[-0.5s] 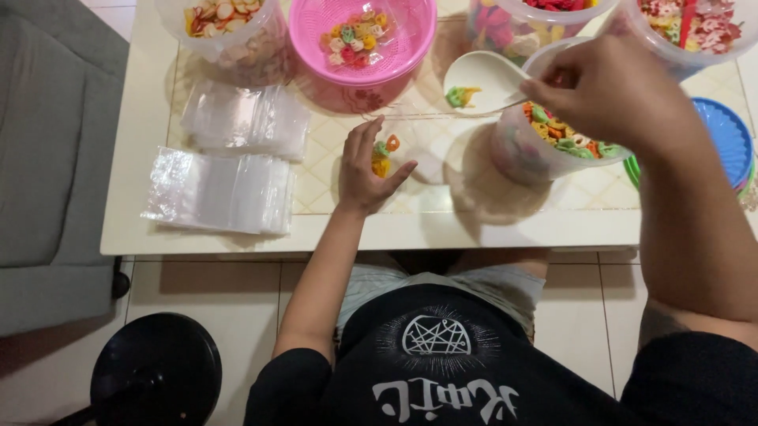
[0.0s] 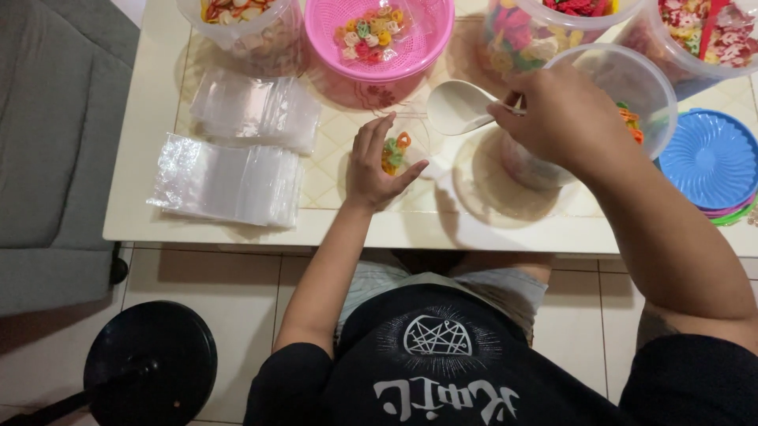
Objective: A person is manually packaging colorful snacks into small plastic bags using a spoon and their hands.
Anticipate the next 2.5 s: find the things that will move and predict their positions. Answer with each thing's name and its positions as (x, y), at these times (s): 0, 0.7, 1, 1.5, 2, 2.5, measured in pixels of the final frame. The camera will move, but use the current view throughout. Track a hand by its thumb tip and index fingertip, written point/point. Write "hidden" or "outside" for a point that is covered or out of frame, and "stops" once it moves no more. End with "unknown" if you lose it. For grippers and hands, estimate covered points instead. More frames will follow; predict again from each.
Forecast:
white plastic spoon: (464, 108) (580, 98) (596, 89) (602, 80) (474, 103) (599, 79)
yellow snack piece: hidden hidden hidden (560, 82) (443, 116) (397, 142)
left hand: (426, 163)/(393, 116) (429, 161)/(391, 115) (428, 160)/(393, 114) (426, 161)/(392, 116) (428, 163)/(391, 117) (421, 150)/(372, 100)
right hand: (494, 109)/(514, 118) (615, 112)/(629, 115) (632, 100)/(645, 113) (639, 95)/(660, 118) (512, 105)/(522, 113) (636, 97)/(650, 106)

